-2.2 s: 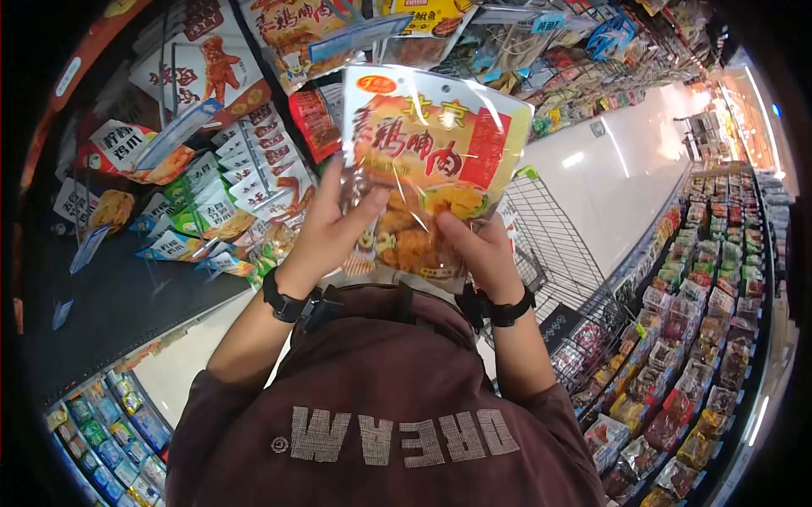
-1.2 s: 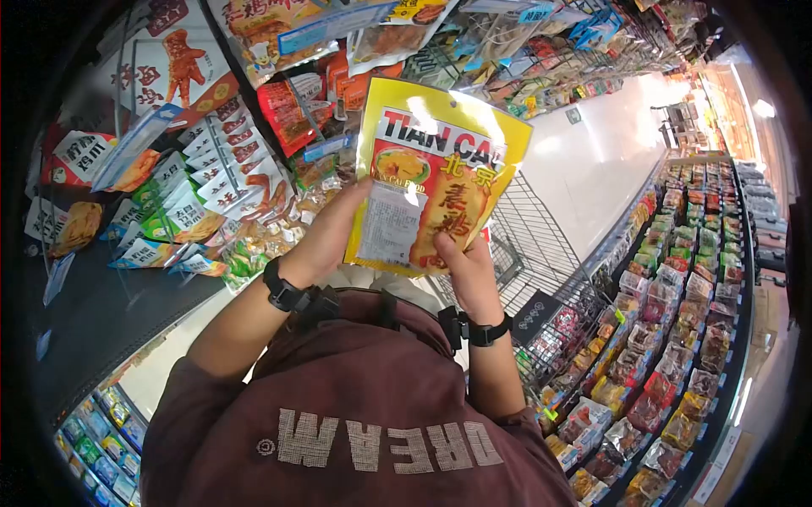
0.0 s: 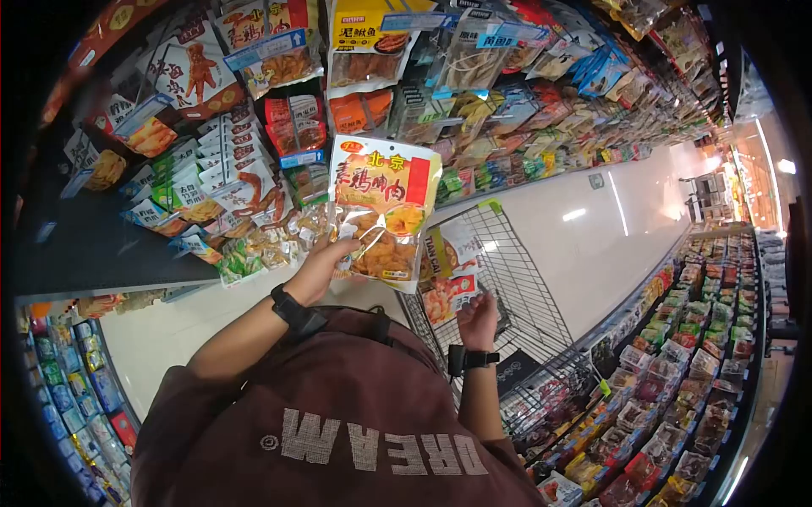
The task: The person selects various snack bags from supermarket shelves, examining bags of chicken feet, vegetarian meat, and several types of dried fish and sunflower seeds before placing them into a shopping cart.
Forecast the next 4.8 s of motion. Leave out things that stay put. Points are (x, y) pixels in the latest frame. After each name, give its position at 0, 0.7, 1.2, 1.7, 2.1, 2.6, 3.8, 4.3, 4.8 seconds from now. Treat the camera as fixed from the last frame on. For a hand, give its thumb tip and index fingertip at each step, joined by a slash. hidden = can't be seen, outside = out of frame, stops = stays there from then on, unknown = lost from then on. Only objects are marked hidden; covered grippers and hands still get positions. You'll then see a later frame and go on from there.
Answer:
white and yellow vegetarian meat bag: (379, 212) (347, 228) (323, 251) (364, 211) (422, 235) (439, 240) (428, 256) stops
left hand: (354, 242)/(359, 228) (344, 263)/(345, 252) (316, 284)/(318, 280) (354, 247)/(354, 232) (416, 274)/(415, 250) (438, 294)/(434, 266) (309, 249)/(305, 241) (273, 73)/(258, 70) (266, 77)/(261, 67)
right hand: (490, 292)/(481, 300) (495, 284)/(477, 294) (493, 295)/(481, 304) (514, 290)/(504, 302) (450, 302)/(449, 275) (463, 291)/(460, 271) (435, 322)/(432, 313) (443, 294)/(440, 290) (431, 283)/(429, 276)

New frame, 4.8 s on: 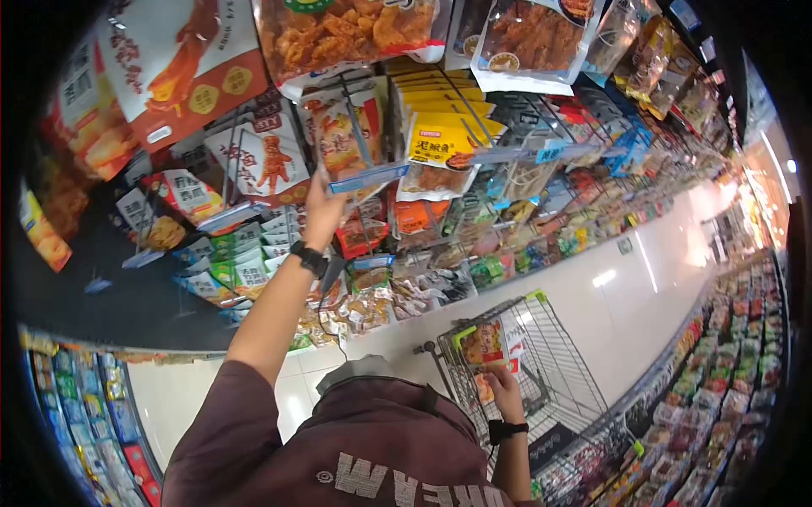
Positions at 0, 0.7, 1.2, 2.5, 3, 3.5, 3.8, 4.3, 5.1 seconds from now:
white and yellow vegetarian meat bag: (350, 137) (414, 281) (398, 258) (471, 353) (531, 372) (484, 349) (535, 345) stops
yellow dried loach bag: (441, 155) (441, 155) (441, 155) (441, 155) (441, 155) (441, 155) (441, 155) (446, 159) (511, 278)
wire shopping cart with green corners: (533, 387) (533, 387) (533, 387) (533, 387) (533, 387) (533, 387) (533, 387) (577, 388) (607, 407)
left hand: (347, 186)/(340, 172) (374, 310)/(378, 281) (391, 318)/(395, 279) (415, 364)/(429, 344) (276, 362)/(275, 362) (352, 379)/(349, 379) (421, 340)/(414, 325) (447, 194)/(403, 182) (500, 299)/(492, 277)
right hand: (490, 376)/(489, 370) (424, 315)/(429, 293) (399, 336)/(399, 304) (450, 384)/(455, 372) (518, 386)/(522, 383) (486, 397)/(485, 387) (515, 408)/(506, 406) (524, 395)/(529, 379) (548, 383)/(546, 371)

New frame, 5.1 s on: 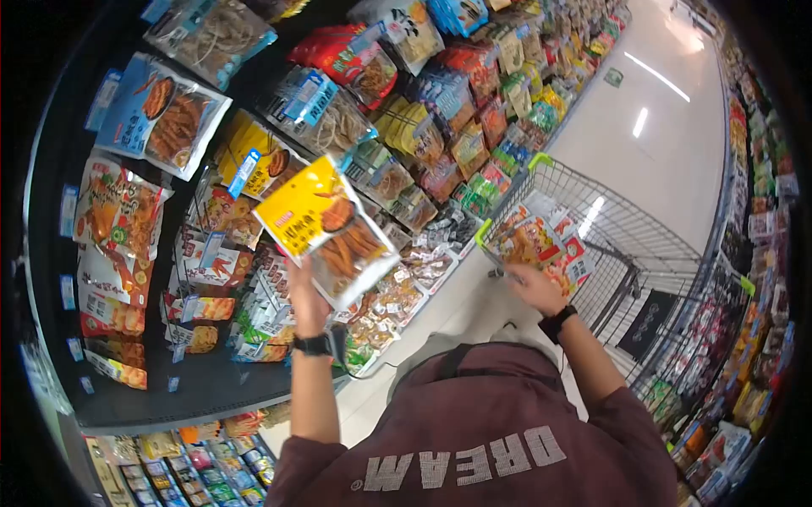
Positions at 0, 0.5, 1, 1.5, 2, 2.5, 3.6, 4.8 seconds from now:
yellow dried loach bag: (326, 231) (395, 242) (382, 260) (479, 240) (533, 250) (620, 268) (540, 279) hidden
yellow dried loach bag: (260, 158) (260, 158) (260, 158) (260, 158) (260, 158) (260, 158) (260, 158) (336, 209)
wire shopping cart with green corners: (609, 279) (538, 256) stops
left hand: (309, 257)/(306, 243) (418, 293)/(404, 254) (414, 297)/(420, 268) (436, 289)/(422, 264) (432, 290)/(432, 282) (418, 299)/(420, 291) (289, 217)/(274, 220) (288, 233)/(294, 219)
right hand: (510, 285)/(507, 271) (442, 298)/(441, 259) (435, 314)/(434, 276) (491, 286)/(483, 253) (543, 273)/(540, 265) (620, 284)/(623, 279) (513, 298)/(512, 285) (371, 220)/(377, 202)

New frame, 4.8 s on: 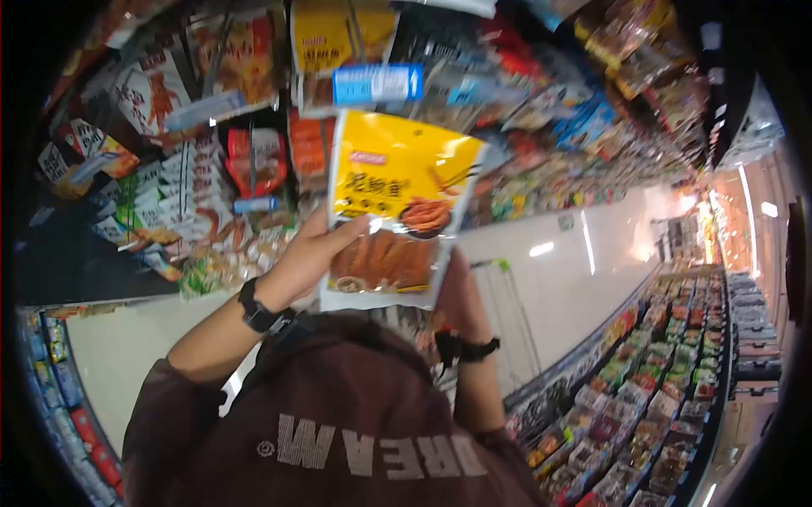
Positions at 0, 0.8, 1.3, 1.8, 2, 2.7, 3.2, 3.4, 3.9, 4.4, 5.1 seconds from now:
yellow dried loach bag: (396, 212) (426, 214) (472, 223) (473, 257) (508, 311) (453, 353) stops
yellow dried loach bag: (343, 53) (343, 53) (343, 53) (343, 53) (343, 53) (343, 53) (343, 53) (341, 53) (328, 84) (413, 232) (439, 260)
left hand: (363, 220)/(368, 196) (395, 237)/(410, 226) (437, 271)/(446, 215) (442, 278)/(449, 260) (394, 262)/(397, 243) (325, 260)/(324, 255) (306, 144)/(296, 122) (321, 97)/(295, 81) (308, 107)/(307, 98) (350, 238)/(357, 210) (388, 291)/(410, 273)
right hand: (442, 275)/(439, 246) (440, 258)/(474, 227) (453, 278)/(471, 249) (466, 309)/(469, 289) (513, 333)/(515, 330) (457, 380)/(455, 396) (442, 356)/(441, 356) (437, 346)/(439, 345) (443, 312)/(444, 307) (412, 271)/(424, 241) (441, 295)/(451, 273)

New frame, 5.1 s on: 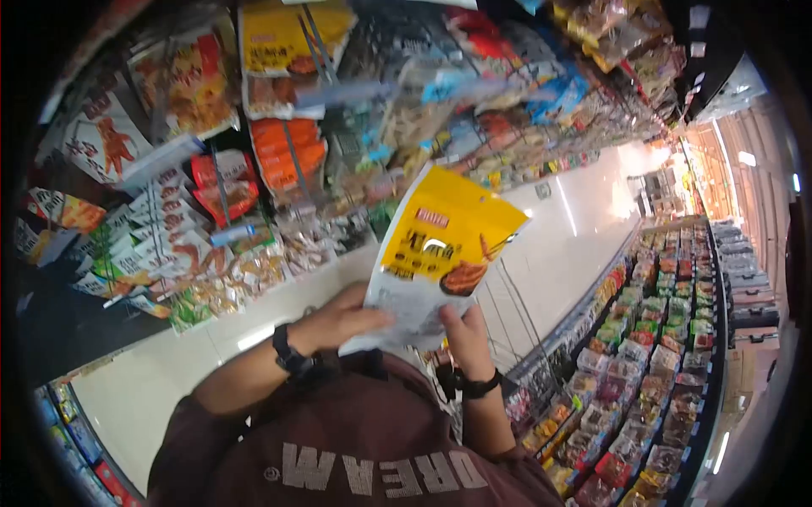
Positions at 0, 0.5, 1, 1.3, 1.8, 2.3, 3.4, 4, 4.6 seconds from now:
yellow dried loach bag: (431, 264) (470, 272) (491, 319) (516, 361) (442, 343) stops
blue and silver yellow croaker bag: (415, 108) (415, 108) (415, 108) (415, 108) (415, 108) (415, 108) (460, 161) (494, 215) (513, 205)
wire shopping cart with green corners: (507, 349) (507, 349) (507, 349) (507, 349) (507, 349) (506, 345) (509, 317) (521, 314) (521, 314)
left hand: (391, 316)/(409, 291) (505, 341)/(503, 318) (532, 381)/(532, 361) (516, 368)/(509, 359) (517, 375)/(513, 365) (497, 322)/(486, 302) (467, 206)/(454, 193) (508, 268)/(493, 209) (514, 241)/(503, 208)
right hand: (443, 307)/(448, 280) (535, 359)/(526, 330) (553, 390)/(551, 382) (560, 408)/(557, 401) (474, 395)/(469, 394) (459, 378)/(453, 375) (479, 301)/(474, 291) (500, 267)/(509, 233) (522, 249)/(516, 238)

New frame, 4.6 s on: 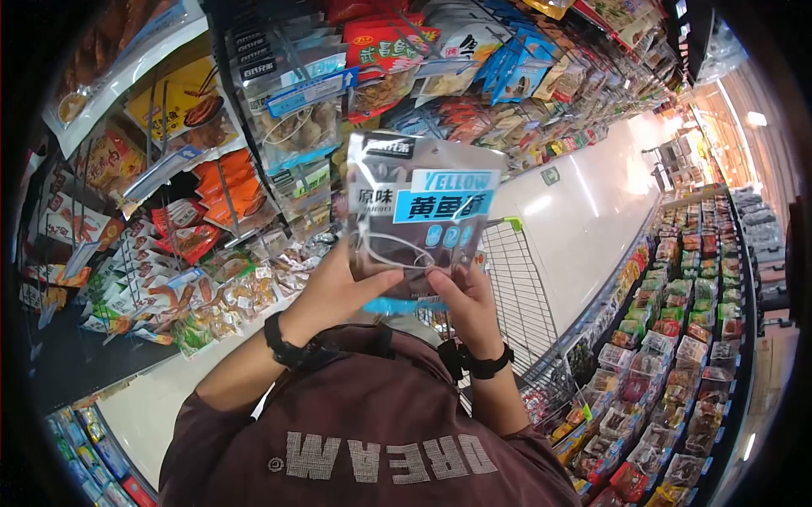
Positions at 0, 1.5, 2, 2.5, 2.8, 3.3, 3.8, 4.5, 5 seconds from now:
blue and silver yellow croaker bag: (419, 222) (493, 321) (473, 338) stops
blue and silver yellow croaker bag: (299, 117) (299, 117) (299, 117) (307, 119) (322, 150) (446, 221) (528, 275) (495, 263) (500, 243)
wire shopping cart with green corners: (507, 317) (507, 317) (496, 318) (503, 319) (516, 322) (531, 321) (570, 332) stops
left hand: (395, 277)/(390, 232) (333, 306)/(336, 279) (270, 163)/(235, 137) (284, 145)/(271, 151) (286, 178)/(284, 173) (412, 223)/(410, 220) (512, 271)/(499, 269) (485, 307)/(477, 299) (511, 310)/(497, 263)
right hand: (431, 279)/(428, 264) (505, 347)/(506, 349) (460, 365)/(461, 362) (460, 357)/(464, 335) (469, 351)/(472, 330) (487, 358)/(488, 340) (544, 305)/(535, 279) (522, 304)/(513, 284) (540, 316)/(534, 286)

